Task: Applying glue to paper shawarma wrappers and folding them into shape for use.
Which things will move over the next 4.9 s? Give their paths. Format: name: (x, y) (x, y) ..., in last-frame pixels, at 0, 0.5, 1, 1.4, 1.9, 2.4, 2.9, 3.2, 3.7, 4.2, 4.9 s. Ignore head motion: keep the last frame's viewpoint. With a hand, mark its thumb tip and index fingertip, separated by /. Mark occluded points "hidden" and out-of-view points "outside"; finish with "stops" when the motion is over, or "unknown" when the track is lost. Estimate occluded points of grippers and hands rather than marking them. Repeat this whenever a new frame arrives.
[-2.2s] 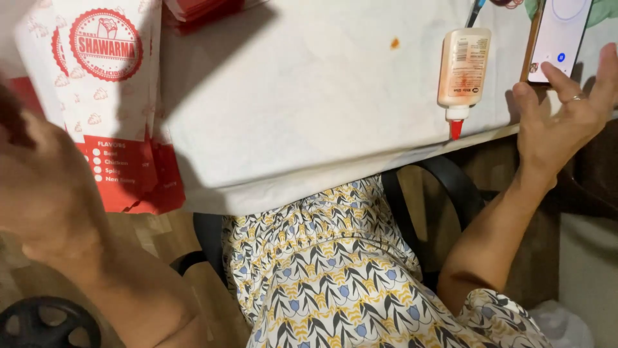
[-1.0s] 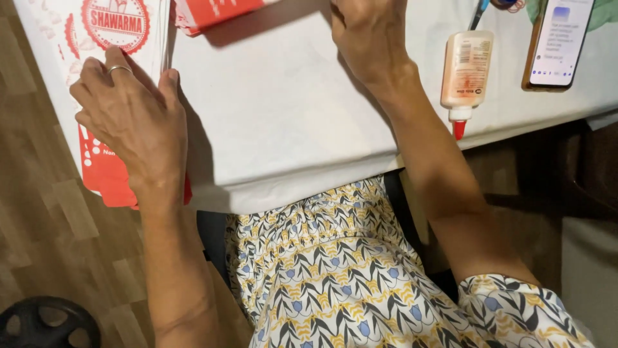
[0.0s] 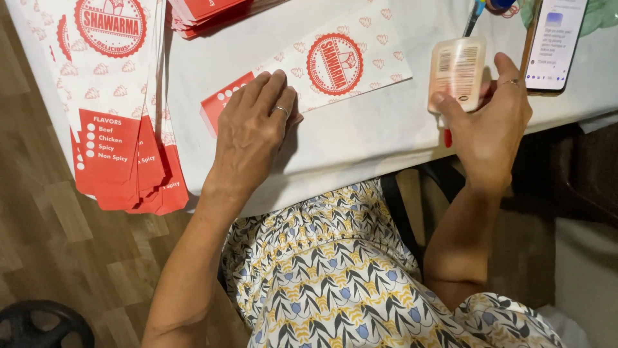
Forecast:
white glue bottle with red nozzle: (456, 83) (465, 88) (454, 89) (445, 90) (440, 87) (454, 75) (493, 60) (444, 74) (441, 82) stops
red and white shawarma wrapper: (307, 77) (306, 77) (306, 76) (306, 76) (305, 75) (304, 69) (302, 63) stops
left hand: (296, 105)/(286, 94) (298, 96)/(291, 93) (283, 95)/(280, 101) (275, 101)/(282, 106) (280, 100)/(283, 97) (273, 83)/(266, 70) (270, 59)/(263, 61) stops
right hand: (439, 96)/(488, 63) (449, 96)/(464, 75) (454, 93)/(470, 76) (443, 80)/(461, 69) (450, 72)/(473, 63) (442, 89)/(480, 56) (491, 56)/(526, 52) (448, 65)/(464, 46) (445, 69)/(459, 54) (450, 68)/(456, 55) (445, 66)/(454, 52)

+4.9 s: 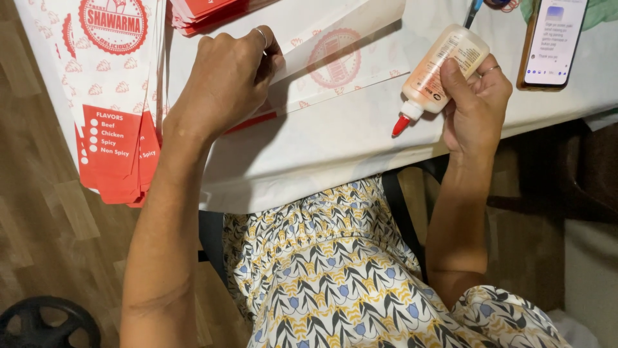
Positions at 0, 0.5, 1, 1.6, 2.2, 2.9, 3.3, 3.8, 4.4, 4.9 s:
white glue bottle with red nozzle: (442, 76) (504, 62) (464, 61) (290, 106) (406, 81) (430, 87) stops
red and white shawarma wrapper: (304, 59) (304, 58) (303, 58) (307, 54) (305, 73) stops
left hand: (272, 60)/(265, 61) (269, 57)/(267, 61) (269, 54)/(264, 61) (279, 46)/(273, 52) (266, 84)/(274, 75) (288, 97)/(286, 106) (290, 98)/(286, 107) (292, 99)/(287, 106) (289, 103)/(288, 107) (283, 102)/(285, 108)
right hand: (446, 63)/(456, 49) (497, 58)/(551, 45) (462, 53)/(509, 38) (312, 101)/(345, 87) (414, 64)/(442, 55) (572, 57)/(601, 53) (555, 58)/(596, 53) (578, 60)/(606, 53) (557, 40)/(605, 37) (586, 48)/(611, 45)

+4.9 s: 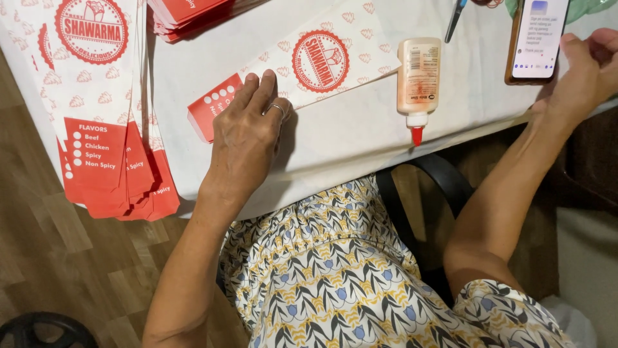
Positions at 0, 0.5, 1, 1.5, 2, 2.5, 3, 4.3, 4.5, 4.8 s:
left hand: (272, 104)/(275, 110) (273, 103)/(274, 110) (271, 102)/(274, 112) (275, 102)/(275, 110) (279, 104)/(277, 106) (275, 135)/(274, 105) (244, 117)/(228, 128) (245, 135)/(256, 116) (239, 140)/(231, 126) (246, 113)/(244, 126)
right hand: (571, 40)/(596, 36) (553, 42)/(591, 36) (553, 28)/(592, 25) (574, 29)/(594, 30) (542, 26)/(555, 28) (327, 136)/(350, 72) (353, 106)/(399, 51) (322, 141)/(343, 75) (357, 101)/(385, 47) (277, 109)/(266, 79)

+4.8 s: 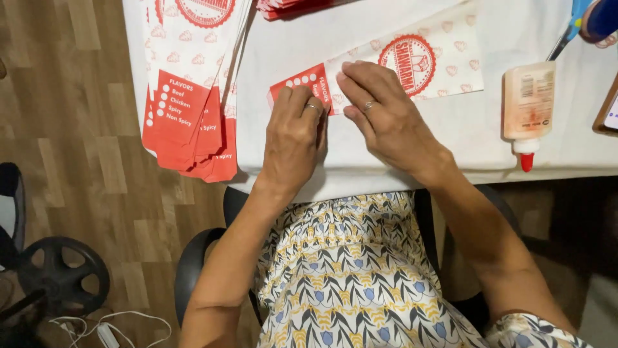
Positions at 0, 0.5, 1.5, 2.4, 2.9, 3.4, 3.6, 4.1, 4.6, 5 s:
white glue bottle with red nozzle: (528, 108) (528, 108) (528, 108) (549, 92) (526, 105) (519, 103) stops
red and white shawarma wrapper: (377, 72) (381, 73) (371, 73) (191, 46) stops
red and white shawarma wrapper: outside outside outside outside outside outside outside (375, 58) (365, 68) (365, 69)
left hand: (319, 101)/(314, 114) (324, 90)/(344, 48) (335, 92)/(315, 60) (99, 124)/(109, 140) (223, 86)/(198, 73) outside outside (350, 80)/(355, 71) (346, 93)/(345, 91) (345, 95)/(346, 87)
right hand: (347, 103)/(346, 72) (416, 59)/(451, 1) outside (506, 101)/(567, 62) (499, 89)/(541, 82) (508, 81)/(540, 76) (506, 80)/(538, 76) outside outside outside

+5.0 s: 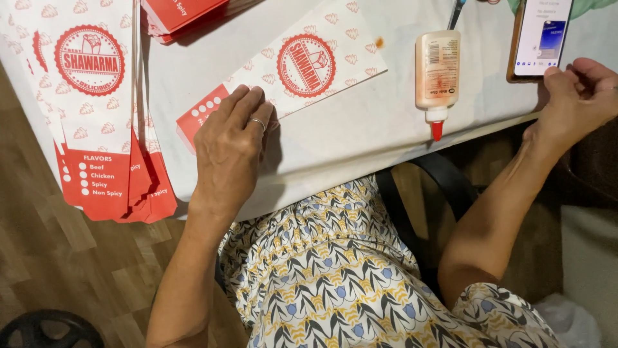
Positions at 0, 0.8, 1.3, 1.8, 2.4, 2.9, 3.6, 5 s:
white glue bottle with red nozzle: (437, 78) (437, 78) (437, 78) (437, 78) (482, 69) (494, 70) (404, 69) (250, 120)
red and white shawarma wrapper: (280, 82) (279, 83) (281, 80) (279, 83) (279, 85) (278, 84) (281, 72) (276, 58)
left hand: (268, 111)/(266, 103) (270, 116)/(266, 107) (272, 112)/(270, 108) (273, 113)/(269, 106) (271, 108)/(266, 107) (279, 108)/(267, 102) (257, 84)/(246, 90) (242, 69)/(225, 84)
right hand: (553, 71)/(578, 63) (574, 62)/(590, 49) (556, 76)/(579, 62) (511, 65)/(512, 62) (473, 67)/(488, 53) (503, 62)/(531, 37) (400, 78)/(439, 68) (251, 131)/(274, 109)

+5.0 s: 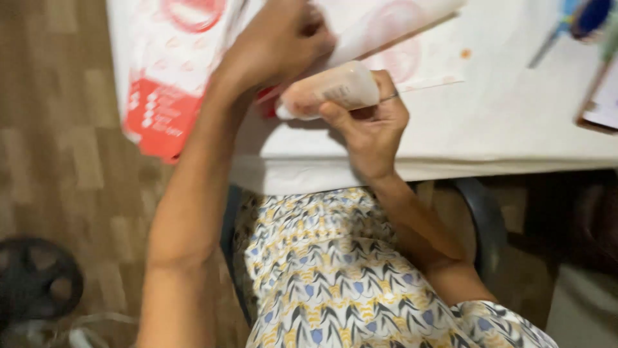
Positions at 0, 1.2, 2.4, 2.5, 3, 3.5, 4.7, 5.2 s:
white glue bottle with red nozzle: (325, 93) (504, 97) stops
red and white shawarma wrapper: (359, 39) (354, 61) (348, 75) (350, 75) (351, 74) (349, 70) (358, 90) (354, 74)
left hand: (324, 42)/(304, 53) (296, 105)/(294, 100) (295, 121)/(302, 115) (292, 135)/(305, 115) (305, 145)/(294, 113) (328, 112)/(320, 77) (366, 142)/(335, 83) (351, 156)/(324, 85)
right hand: (328, 102)/(353, 86) (429, 86)/(425, 82) (405, 116)/(412, 89) (412, 107)/(429, 73) (382, 130)/(397, 85) (366, 124)/(395, 63) (370, 141)/(380, 83) (407, 113)/(443, 55)

